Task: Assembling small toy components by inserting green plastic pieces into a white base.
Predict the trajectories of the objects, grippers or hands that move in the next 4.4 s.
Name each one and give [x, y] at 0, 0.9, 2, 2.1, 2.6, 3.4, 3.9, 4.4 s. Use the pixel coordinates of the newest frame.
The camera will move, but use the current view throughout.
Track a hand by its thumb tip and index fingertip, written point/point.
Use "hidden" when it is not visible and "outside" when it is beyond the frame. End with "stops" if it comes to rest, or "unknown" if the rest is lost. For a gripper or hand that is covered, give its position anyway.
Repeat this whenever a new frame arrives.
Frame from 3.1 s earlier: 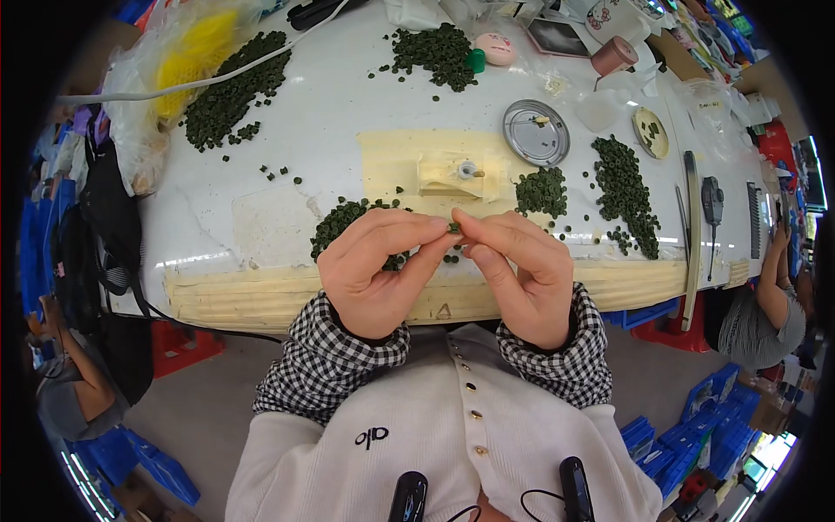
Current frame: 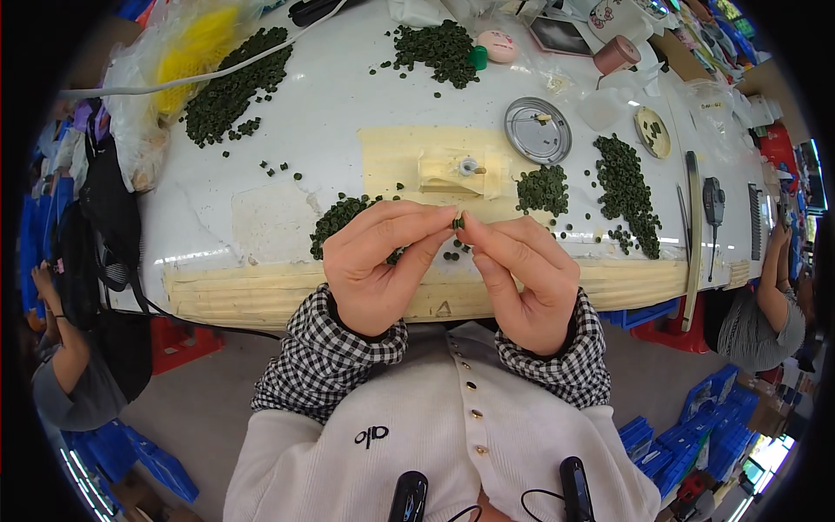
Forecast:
right hand: [474, 257]/[466, 215] [474, 259]/[466, 218] [474, 262]/[466, 219] [474, 262]/[466, 219] [474, 261]/[467, 223] [477, 227]/[483, 206] [468, 237]/[477, 211] [472, 242]/[475, 218]

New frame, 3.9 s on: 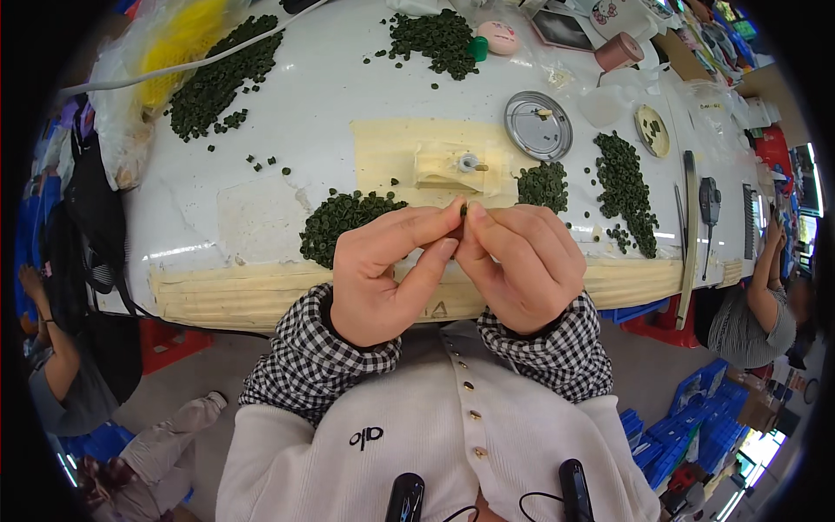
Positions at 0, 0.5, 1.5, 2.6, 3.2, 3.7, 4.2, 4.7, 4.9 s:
small dark green plastic piece: [463, 210] [457, 226] [460, 232] [459, 238] [454, 226] stops
left hand: [442, 245]/[459, 205] [444, 244]/[452, 216] [443, 244]/[449, 223] [450, 253]/[442, 229] stops
right hand: [467, 235]/[478, 209] [471, 240]/[477, 217] [468, 241]/[476, 223] [464, 237]/[470, 224] [464, 232]/[464, 221] [462, 231]/[462, 221] unknown

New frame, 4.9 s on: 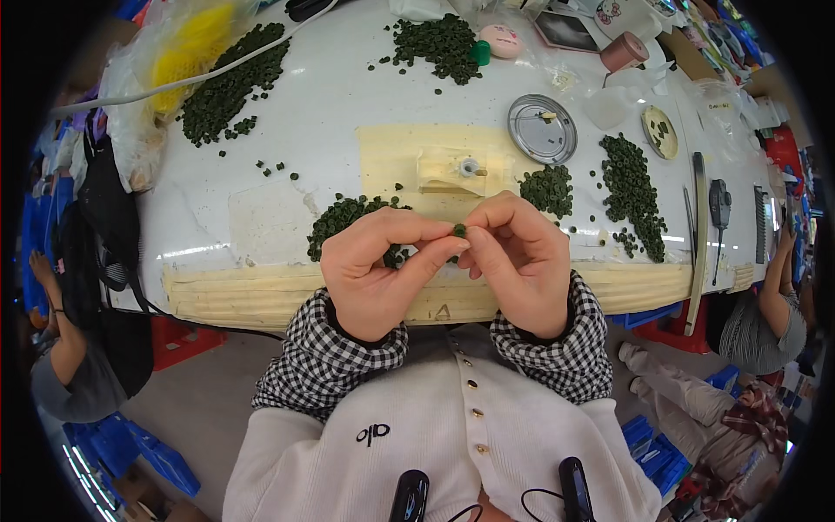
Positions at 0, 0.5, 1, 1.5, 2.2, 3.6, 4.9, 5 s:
small dark green plastic piece: [459, 230] [458, 223] [465, 217] [463, 217] [460, 221] [432, 225] [440, 247] [441, 252]
left hand: [449, 247]/[442, 228] [446, 239]/[441, 222] [356, 215]/[399, 191] [312, 213]/[388, 196] [447, 235]/[450, 207] [421, 233]/[422, 225] [438, 249]/[433, 245] [436, 250]/[435, 249]
right hand: [469, 237]/[465, 232] [466, 234]/[463, 231] [471, 227]/[467, 225] [470, 226]/[466, 225] [465, 230]/[467, 225] [458, 237]/[453, 215] [562, 236]/[573, 210] [592, 228]/[602, 207]

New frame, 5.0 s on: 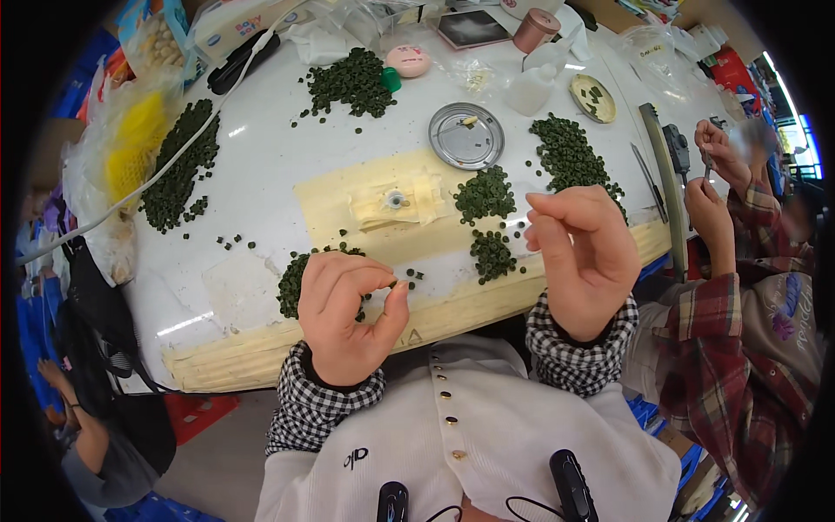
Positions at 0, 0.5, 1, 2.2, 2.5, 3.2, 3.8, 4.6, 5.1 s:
left hand: [389, 282]/[385, 282] [384, 274]/[379, 259] [360, 293]/[350, 286] [357, 272]/[349, 265] [352, 282]/[358, 265] [384, 279]/[385, 253] [392, 284]/[388, 262] [397, 279]/[401, 262] [393, 274]/[399, 257]
right hand: [528, 223]/[529, 201] [483, 230]/[495, 228] [493, 230]/[502, 227] [468, 252]/[462, 237] [453, 267]/[444, 254] [418, 268]/[417, 252] [419, 268]/[413, 251] [427, 267]/[423, 257] [433, 268]/[423, 253]

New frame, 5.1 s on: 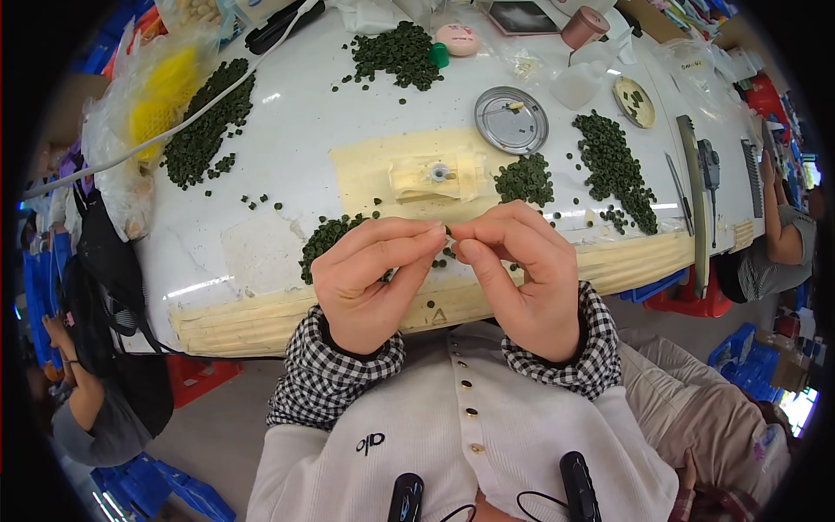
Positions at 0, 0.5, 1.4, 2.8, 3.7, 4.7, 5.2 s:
left hand: [427, 250]/[436, 232] [426, 249]/[420, 223] [422, 246]/[425, 225] [426, 253]/[424, 230] [427, 251]/[427, 223] stops
right hand: [470, 248]/[462, 231] [466, 256]/[448, 225] [464, 263]/[444, 230] stops

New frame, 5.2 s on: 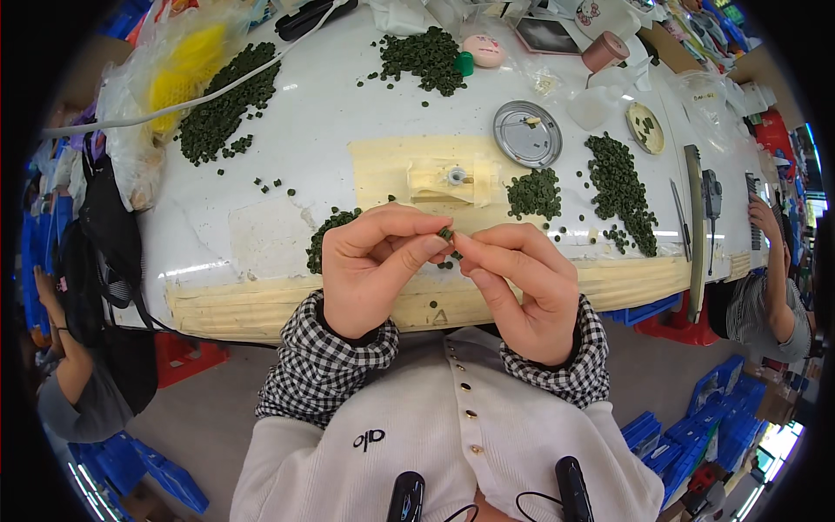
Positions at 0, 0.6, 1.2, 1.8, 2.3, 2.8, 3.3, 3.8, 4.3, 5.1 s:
small dark green plastic piece: [445, 234] [439, 228] [441, 231] [440, 231] [430, 218] [434, 222] [441, 227] [439, 227] [429, 225] [421, 228]
thin needle glue applicator: [467, 179] [467, 179] [467, 179] [467, 179] [460, 176] [483, 215] [462, 221] [456, 221] [460, 166] [463, 165]
left hand: [434, 248]/[443, 223] [431, 244]/[424, 223] [432, 245]/[424, 226] [428, 244]/[422, 222] [418, 228]/[422, 210] [422, 234]/[427, 214] [425, 235]/[430, 221] [426, 240]/[432, 217] [420, 238]/[423, 216] [414, 244]/[413, 219]
right hand: [476, 271]/[460, 239] [465, 260]/[451, 226] [466, 260]/[449, 225] [465, 259]/[453, 225] [471, 191]/[477, 168] [500, 204]/[516, 185] [475, 205]/[480, 194] [474, 209]/[481, 201] [470, 159]/[487, 155] [449, 270]/[434, 226]

